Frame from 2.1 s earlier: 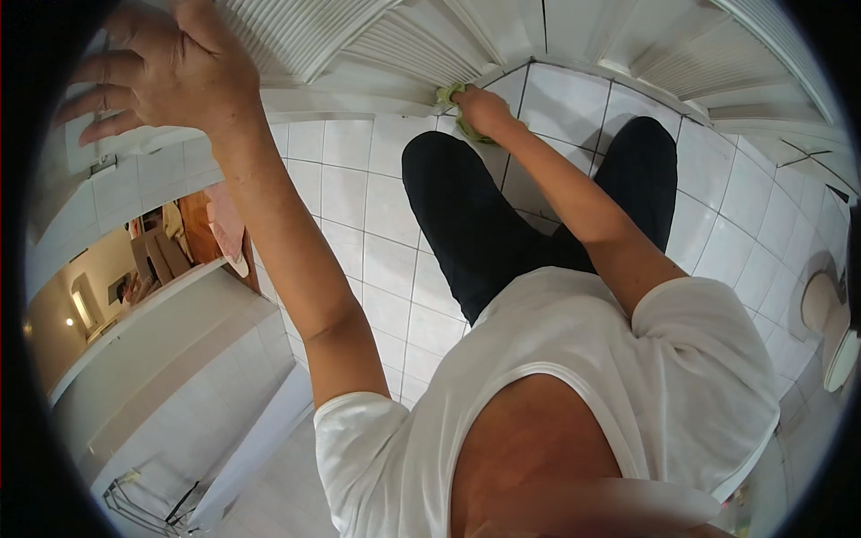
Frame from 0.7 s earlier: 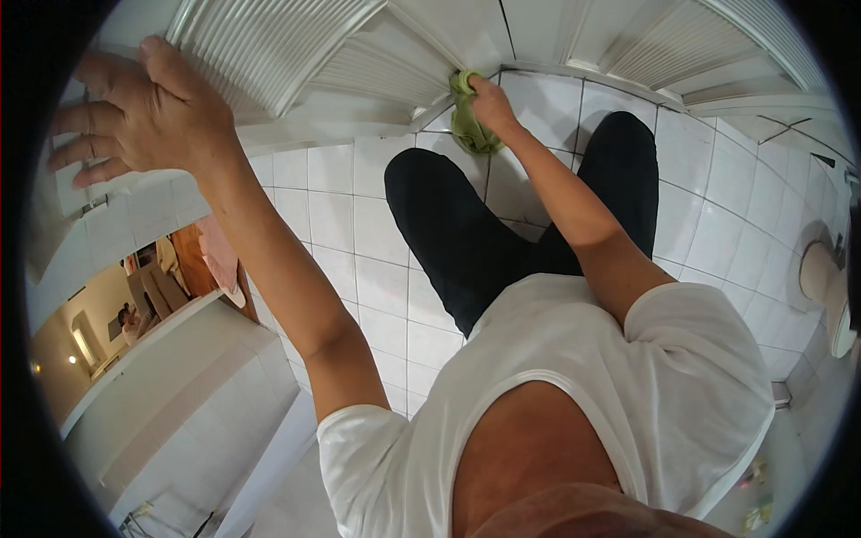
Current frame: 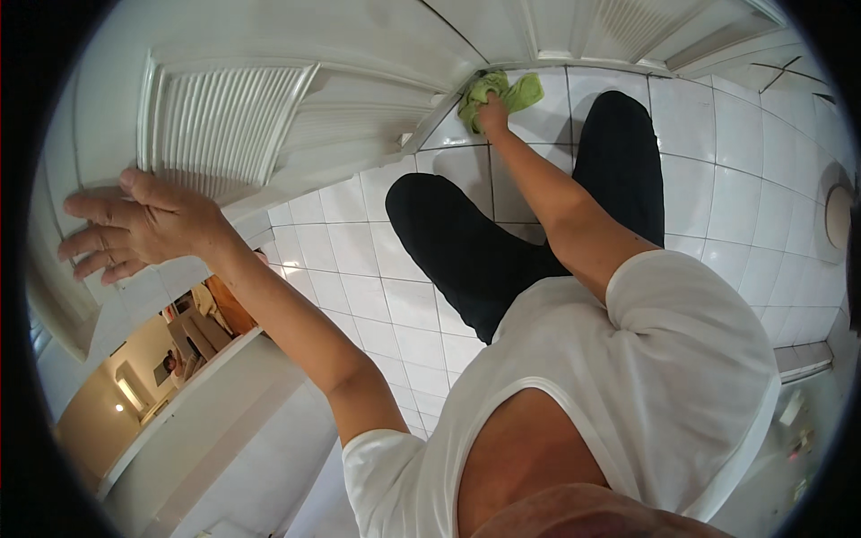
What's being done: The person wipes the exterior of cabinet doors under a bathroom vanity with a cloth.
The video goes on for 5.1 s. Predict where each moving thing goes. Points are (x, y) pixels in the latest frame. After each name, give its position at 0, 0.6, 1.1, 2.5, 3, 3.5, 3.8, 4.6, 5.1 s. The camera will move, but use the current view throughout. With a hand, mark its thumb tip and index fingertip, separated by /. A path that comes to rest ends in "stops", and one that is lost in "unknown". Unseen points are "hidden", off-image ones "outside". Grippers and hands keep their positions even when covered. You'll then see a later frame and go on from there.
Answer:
green cleaning cloth: (495, 97) (450, 141) (434, 131) (508, 98) (598, 84) (709, 106) (626, 109) (560, 147) (560, 147)
white louvered cabinet door with brass knob: (622, 27) (622, 27) (622, 27) (622, 27) (622, 27) (622, 27) (622, 27) outside outside
right hand: (468, 105)/(471, 100) (463, 104)/(462, 99) (437, 115)/(435, 110) (576, 66)/(579, 57) (647, 68)/(652, 59) (693, 60)/(702, 53) (603, 120)/(597, 103) outside (387, 39)/(418, 37)

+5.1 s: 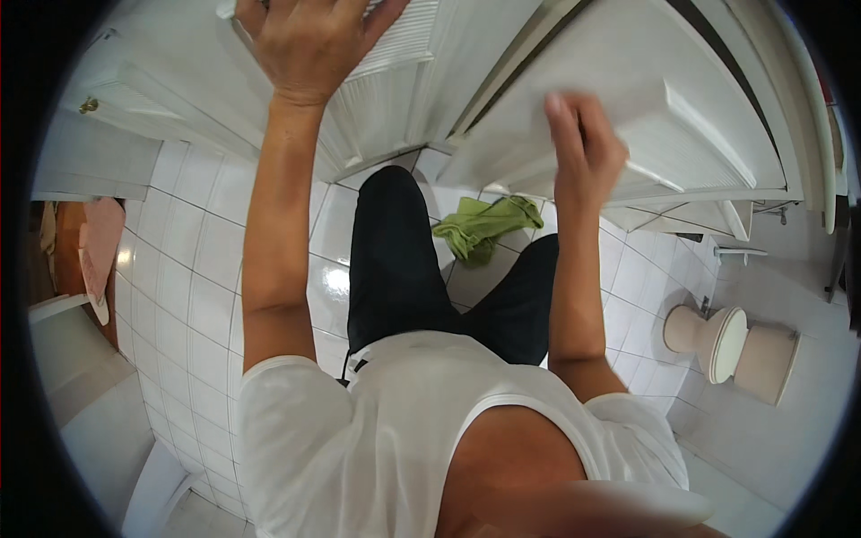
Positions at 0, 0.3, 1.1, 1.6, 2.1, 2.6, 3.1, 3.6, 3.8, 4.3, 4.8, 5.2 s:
green cleaning cloth: (484, 225) (484, 225) (484, 225) (484, 225) (484, 225) (484, 225) (469, 219) (484, 232) (500, 213) (528, 251) (512, 277) (502, 269)
white louvered cabinet door with brass knob: (632, 132) (637, 237) (641, 277) (654, 248) (643, 162) (633, 128) (609, 117) stops
right hand: (556, 98)/(557, 109) (577, 281)/(578, 279) (564, 331)/(568, 315) (572, 324)/(572, 316) (548, 179)/(552, 165) (544, 39)/(549, 23) (443, 243)/(440, 228) (463, 236)/(465, 226) (510, 210)/(510, 206) (527, 257)/(530, 247) (522, 280)/(523, 273) (508, 278)/(506, 274)

